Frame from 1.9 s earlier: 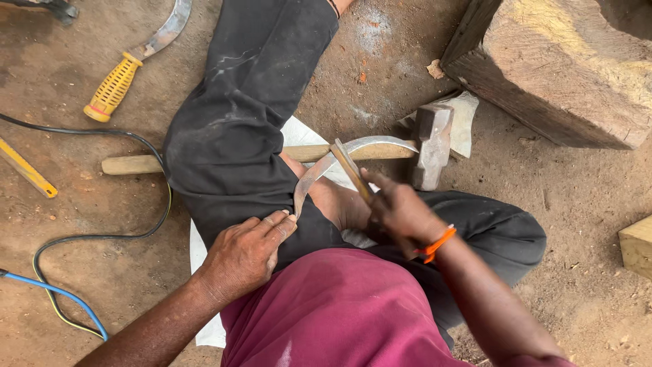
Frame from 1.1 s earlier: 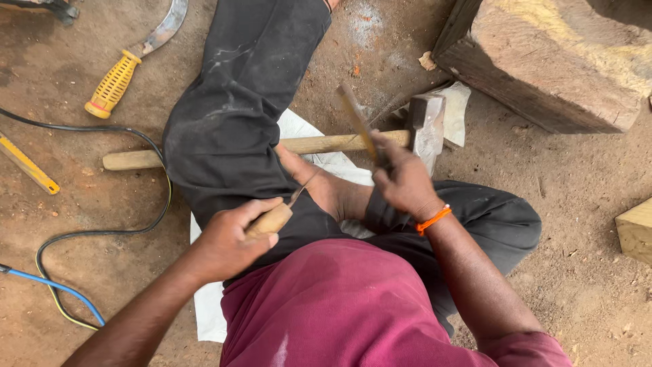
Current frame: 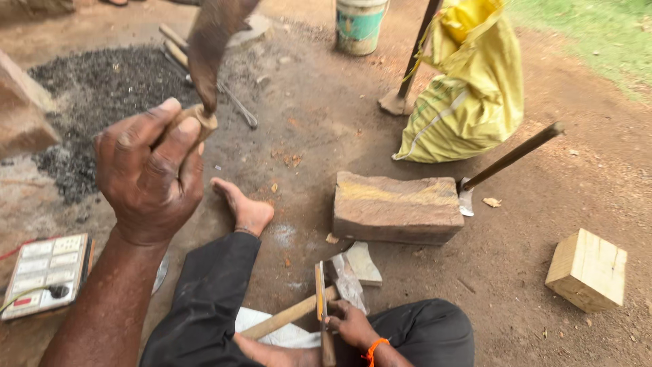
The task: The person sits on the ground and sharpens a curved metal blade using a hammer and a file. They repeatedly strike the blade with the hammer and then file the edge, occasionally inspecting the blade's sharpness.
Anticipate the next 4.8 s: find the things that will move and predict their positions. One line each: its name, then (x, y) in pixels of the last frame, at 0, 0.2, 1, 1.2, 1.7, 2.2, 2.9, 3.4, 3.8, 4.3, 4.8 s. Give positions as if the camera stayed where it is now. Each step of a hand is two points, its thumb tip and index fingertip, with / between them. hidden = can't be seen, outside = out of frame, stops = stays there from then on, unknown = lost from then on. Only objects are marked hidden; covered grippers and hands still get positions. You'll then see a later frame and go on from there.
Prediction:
sickle with wooden handle: (209, 56) outside (335, 198) (329, 281) (319, 294) (328, 325) (312, 347) (261, 291) (347, 275) (287, 280) (285, 278)
file with wooden handle: (323, 311) (334, 301) (319, 302) (319, 302) (319, 302) (319, 302) (319, 302) (319, 302) (339, 311) (425, 321) (305, 331)
left hand: (192, 145)/(189, 138) (225, 87)/(224, 76) (279, 281)/(275, 254) (294, 338)/(293, 309) (291, 315)/(285, 270) (301, 353)/(297, 316) (292, 306)/(298, 312) (247, 267)/(264, 259) (332, 289)/(333, 279) (318, 303)/(316, 285) (321, 332)/(319, 300)
right hand: (327, 320)/(330, 305) (331, 318)/(333, 304) (331, 319)/(336, 303) (339, 319)/(338, 304) outside/(367, 340) outside/(394, 351) outside (331, 305)/(333, 294) (323, 338)/(338, 301) (428, 343)/(414, 331) (339, 320)/(339, 314)

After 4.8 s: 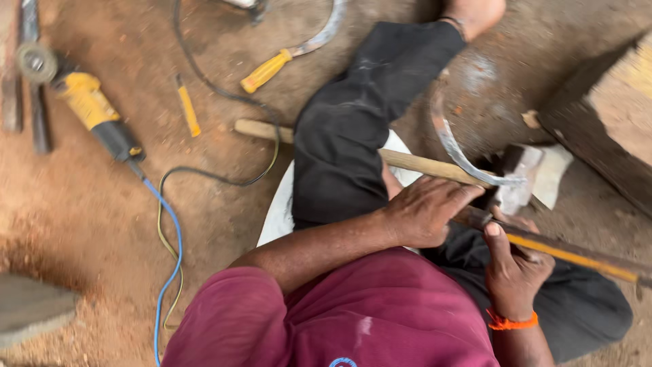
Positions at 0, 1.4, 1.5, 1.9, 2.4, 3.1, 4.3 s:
file with wooden handle: (530, 240) (124, 77) (141, 95) (171, 125) (304, 103) (614, 228) (639, 249)
yellow hacksaw blade piece: (187, 106) (187, 106) (187, 106) (181, 115) (341, 121) (548, 201) (547, 190)
left hand: (456, 218)/(480, 188) (165, 86)/(158, 90) (177, 116)/(166, 124) (194, 125)/(172, 136) (340, 155)/(329, 133) (508, 228)/(509, 218) (519, 218)/(514, 210)
right hand: (491, 222)/(494, 215) (411, 218)/(436, 178) (369, 217)/(385, 167) (362, 224)/(367, 159) (410, 239)/(442, 171) (513, 227)/(516, 212) (520, 261)/(508, 234)

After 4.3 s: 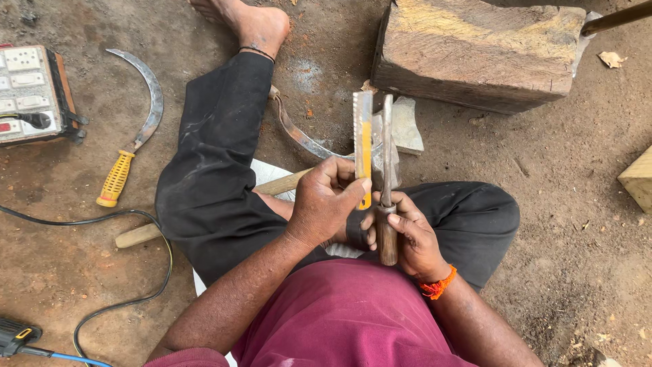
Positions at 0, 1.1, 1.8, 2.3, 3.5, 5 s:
sickle with wooden handle: (298, 138) (298, 138) (298, 138) (298, 138) (298, 138) (339, 149)
file with wooden handle: (387, 183) (375, 188) (338, 166) (328, 189) (424, 139) (415, 178)
yellow hacksaw blade piece: (363, 150) (362, 138) (325, 149) hidden (406, 136) hidden
left hand: (365, 182)/(359, 176) (369, 171)/(358, 173) (294, 130)/(280, 117) (227, 122)/(227, 113) (276, 134)/(263, 120) (372, 161)/(356, 158)
right hand: (391, 214)/(374, 196) (382, 218)/(360, 203) (352, 196)/(355, 180) (352, 214)/(346, 194) (455, 157)/(454, 144) (439, 221)/(440, 187)

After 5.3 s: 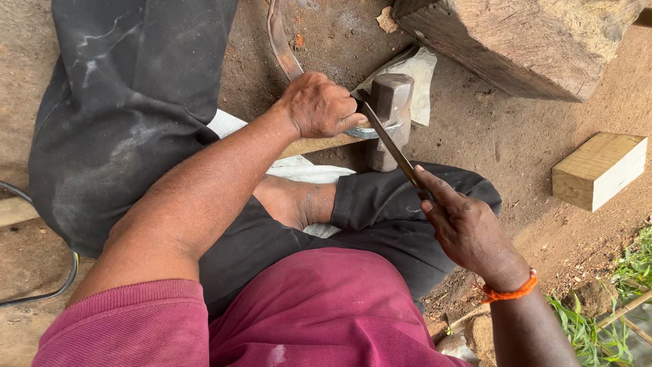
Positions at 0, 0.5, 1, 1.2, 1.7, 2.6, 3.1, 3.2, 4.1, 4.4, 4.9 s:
sickle with wooden handle: (294, 71) (297, 78) (299, 85) (294, 78) (299, 88) (293, 86) (298, 91) (311, 73) (293, 79) (307, 73) (294, 80)
file with wooden handle: (395, 153) (374, 135) (386, 158) (351, 100) (358, 115) (355, 116) (383, 161) (393, 149) (355, 111) (387, 148) (355, 113)
right hand: (430, 212)/(426, 177) (399, 184)/(394, 152) (411, 209)/(406, 171) (381, 165)/(377, 129) (399, 177)/(392, 149) (380, 167)/(375, 130) (408, 209)/(403, 173) (417, 202)/(414, 166) (388, 173)/(385, 141) (404, 199)/(401, 162) (390, 177)/(387, 145)

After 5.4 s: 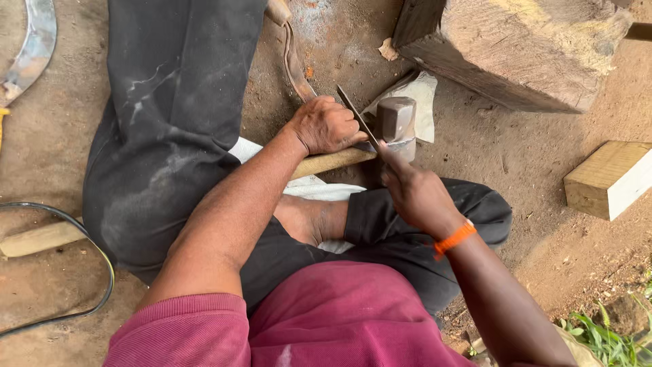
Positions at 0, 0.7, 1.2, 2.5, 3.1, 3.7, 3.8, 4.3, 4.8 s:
sickle with wooden handle: (306, 92) (304, 90) (303, 90) (300, 83) (308, 79) (301, 82) (295, 85) (302, 78) (309, 68)
file with wooden handle: (366, 128) (363, 125) (371, 139) (373, 133) (393, 155) (359, 107) (373, 136) (391, 158) (388, 139)
right hand: (391, 181)/(387, 149) (392, 179)/(389, 150) (398, 195)/(396, 160) (395, 185)/(394, 152) (409, 199)/(408, 165) (385, 167)/(383, 137) (401, 190)/(398, 158) (403, 198)/(399, 159) (402, 187)/(398, 157)

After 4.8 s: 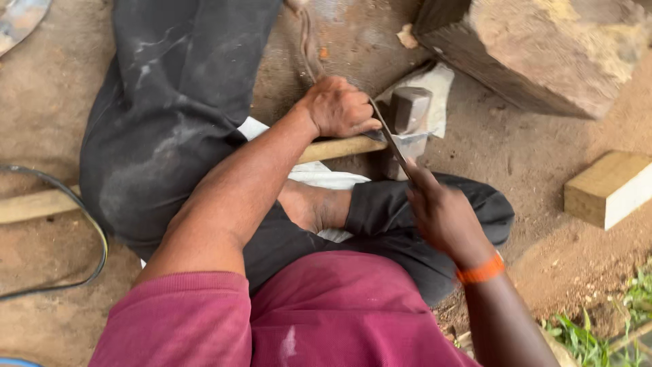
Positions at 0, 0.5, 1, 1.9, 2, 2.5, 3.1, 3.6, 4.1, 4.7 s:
sickle with wooden handle: (316, 73) (306, 85) (303, 89) (302, 84) (306, 82) (313, 78) (301, 90) (309, 84) (312, 74) (301, 86)
file with wooden handle: (393, 146) (369, 122) (374, 141) (375, 128) (396, 160) (396, 146) (374, 136) (397, 165) (389, 142) (368, 127)
right hand: (406, 194)/(403, 164) (395, 183)/(393, 152) (392, 189)/(390, 156) (400, 184)/(397, 148) (419, 209)/(415, 173) (409, 195)/(407, 160) (392, 186)/(390, 156) (411, 209)/(409, 173) (403, 192)/(400, 157) (389, 185)/(390, 149)

